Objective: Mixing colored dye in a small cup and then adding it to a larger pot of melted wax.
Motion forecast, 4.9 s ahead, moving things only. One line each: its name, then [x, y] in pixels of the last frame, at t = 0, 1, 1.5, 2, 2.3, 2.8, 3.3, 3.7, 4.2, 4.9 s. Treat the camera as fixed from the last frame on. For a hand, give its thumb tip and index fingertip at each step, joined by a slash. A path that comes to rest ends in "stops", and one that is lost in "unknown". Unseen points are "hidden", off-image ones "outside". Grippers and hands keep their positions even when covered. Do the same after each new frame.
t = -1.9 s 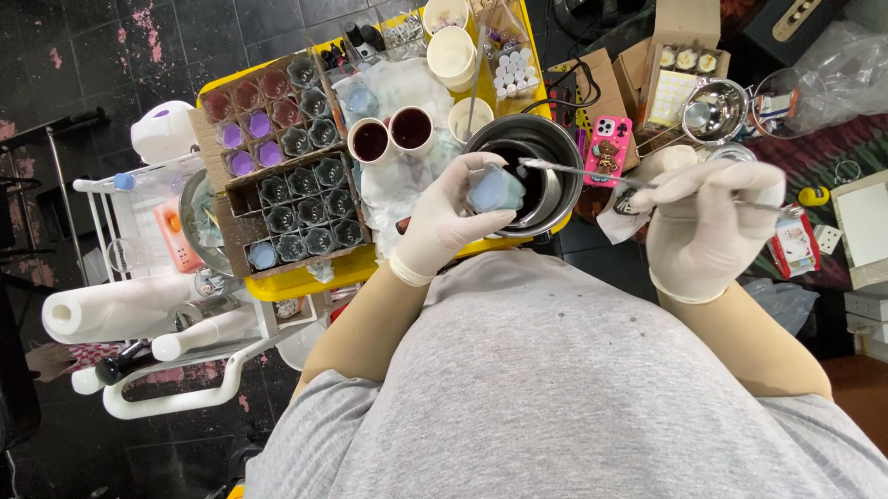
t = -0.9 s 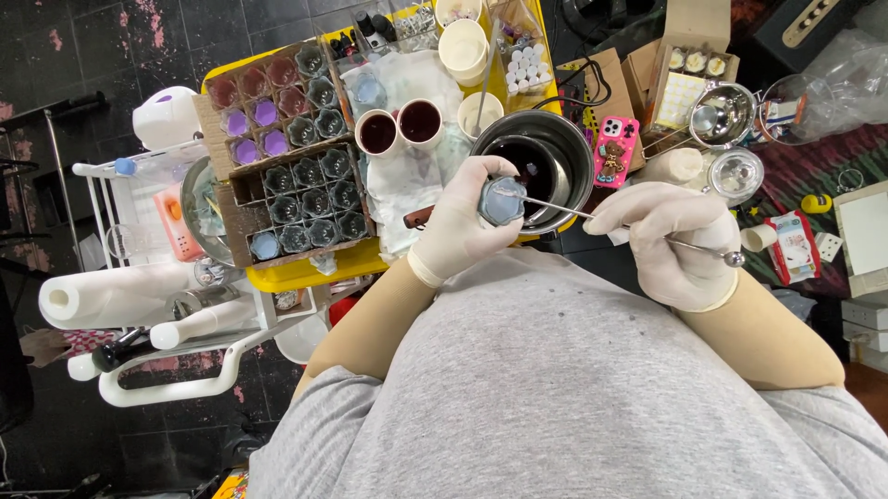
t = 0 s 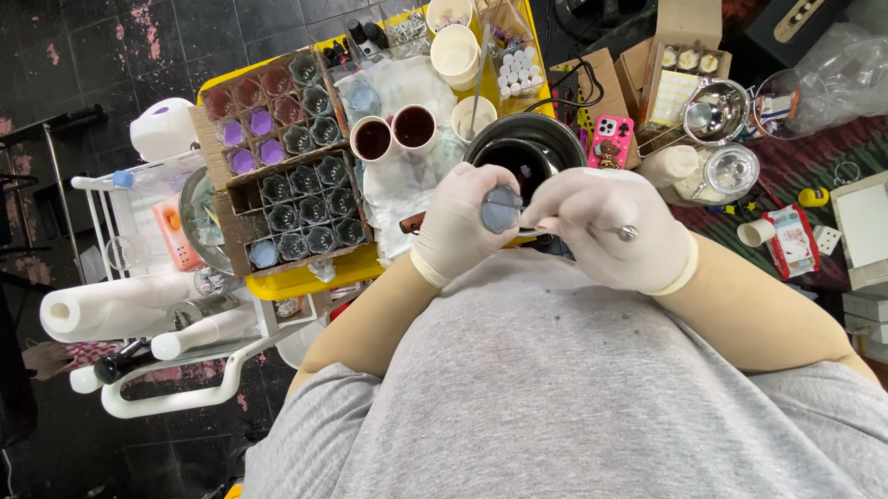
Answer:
small glass cup with blue wax: [501, 209] [492, 172] [488, 167] [500, 183] [507, 190] [497, 191] [497, 190] [497, 188] [500, 185] [486, 182]
long metal stirring spoon: [572, 230] [571, 164] [576, 172] [577, 186] [588, 189] [587, 164] [590, 169] [594, 169] [592, 167] [599, 162]
left hand: [515, 222]/[514, 191] [509, 174]/[490, 146] [517, 176]/[488, 142] [533, 202]/[512, 171] [529, 213]/[521, 182] [524, 219]/[494, 168] [518, 220]/[487, 175] [511, 217]/[476, 178] [508, 216]/[476, 174] [492, 213]/[489, 166]
right hand: [545, 216]/[571, 219] [562, 159]/[592, 156] [575, 178]/[595, 170] [573, 199]/[585, 208] [592, 199]/[609, 206] [585, 168]/[608, 152] [604, 165]/[624, 157] [608, 164]/[625, 161] [603, 156]/[622, 158] [623, 157]/[643, 151]

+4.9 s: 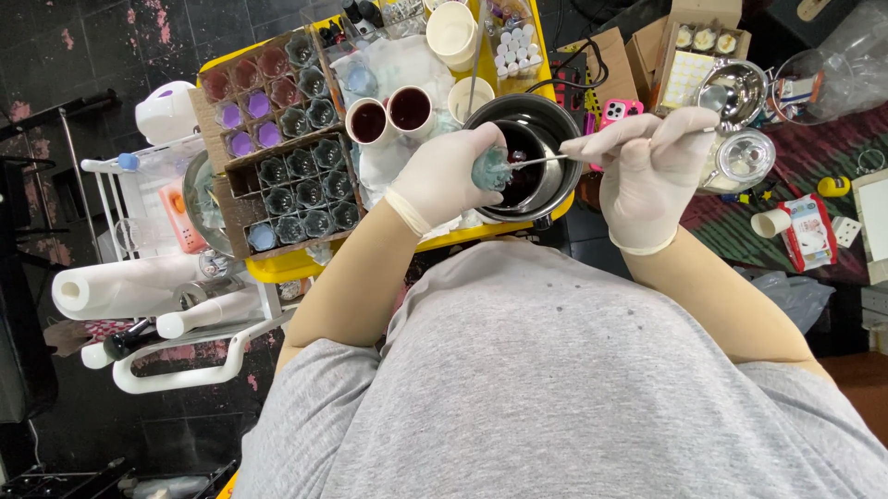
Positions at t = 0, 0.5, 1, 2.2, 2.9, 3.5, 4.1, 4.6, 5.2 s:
small glass cup with blue wax: [491, 169] [494, 186] [495, 181] [502, 154] [494, 159] [502, 164] [506, 169] [504, 174] [514, 182]
long metal stirring spoon: [608, 148] [565, 180] [582, 169] [592, 160] [586, 184] [600, 157] [587, 195] [561, 175] [568, 190]
left hand: [497, 200]/[495, 152] [499, 218]/[514, 175] [497, 206]/[514, 169] [520, 164]/[506, 135] [510, 176]/[507, 143] [518, 177]/[511, 148] [524, 185]/[520, 156] [526, 185]/[523, 159] [542, 199]/[534, 171]
right hand: [633, 143]/[655, 137] [547, 189]/[569, 194] [580, 182]/[606, 170] [581, 154]/[608, 166] [565, 188]/[591, 189] [594, 156]/[622, 151] [563, 204]/[579, 201] [561, 179]/[562, 187] [556, 190]/[568, 196]

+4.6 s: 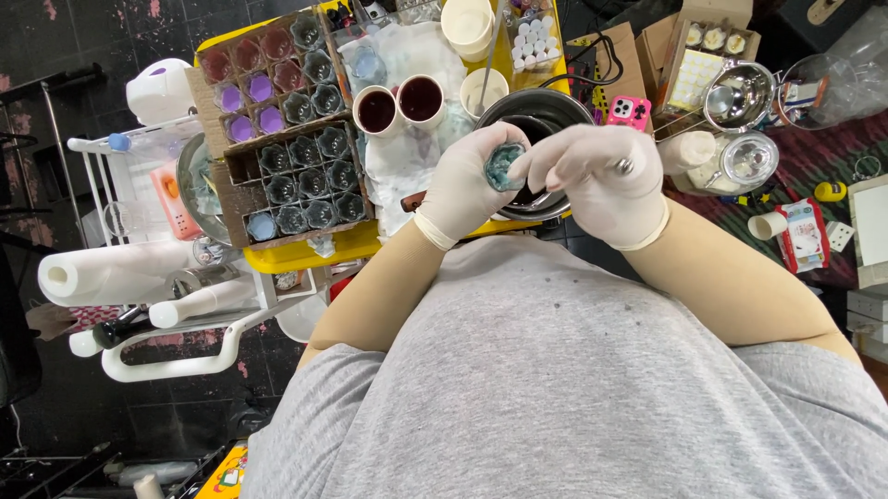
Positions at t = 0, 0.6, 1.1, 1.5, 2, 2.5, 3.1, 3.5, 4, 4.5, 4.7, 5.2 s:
small glass cup with blue wax: [505, 168] [515, 176] [514, 177] [509, 166] [504, 166] [504, 159] [502, 150] [504, 145] [497, 144] [498, 136] [499, 133] [489, 140]
long metal stirring spoon: [566, 169] [573, 185] [581, 181] [596, 150] [609, 125] [596, 201] [595, 141] [592, 139] [594, 140] [593, 136] [593, 141] [562, 188]
left hand: [526, 180]/[524, 153] [542, 194]/[535, 166] [533, 192]/[532, 164] [524, 179]/[523, 149] [520, 179]/[518, 152] [514, 168]/[516, 138] [489, 149]/[507, 119] [494, 138]/[505, 117] [487, 129]/[495, 115] [484, 130]/[499, 101] [483, 127]/[498, 100] [472, 133]/[484, 110]
right hand: [567, 174]/[567, 182] [560, 185]/[573, 191] [583, 194]/[580, 192] [601, 162]/[599, 162] [618, 121]/[627, 117] [583, 209]/[594, 213] [603, 144]/[613, 134] [599, 140]/[607, 129] [608, 142]/[617, 131] [603, 137]/[617, 129] [611, 143]/[619, 133] [573, 197]/[571, 205]

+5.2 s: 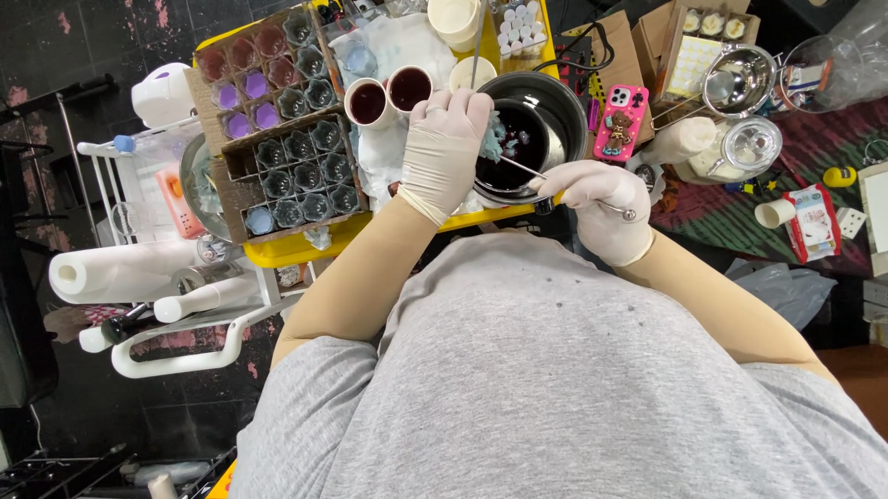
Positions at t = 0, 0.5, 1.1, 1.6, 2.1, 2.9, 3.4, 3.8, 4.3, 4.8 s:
small glass cup with blue wax: [490, 137] [497, 136] [491, 136] [489, 136] [495, 154] [483, 157] [484, 154] [487, 153] [492, 153] [497, 149]
long metal stirring spoon: [563, 184] [582, 157] [556, 197] [566, 195] [573, 166] [568, 194] [568, 207] [573, 207] [591, 170] [581, 176]
left hand: [473, 130]/[485, 106] [482, 128]/[496, 104] [475, 143]/[501, 110] [480, 149]/[498, 113] [477, 160]/[506, 134] [481, 167]/[494, 138] [486, 165]/[496, 134] [492, 161]/[498, 134] [495, 163]/[505, 136] [501, 157]/[512, 129]
right hand: [575, 193]/[574, 201] [603, 158]/[608, 157] [565, 204]/[568, 216] [575, 203]/[579, 214] [572, 172]/[574, 181] [571, 198]/[570, 210] [572, 215]/[571, 226] [582, 211]/[575, 223] [597, 173]/[593, 186] [588, 174]/[583, 188]

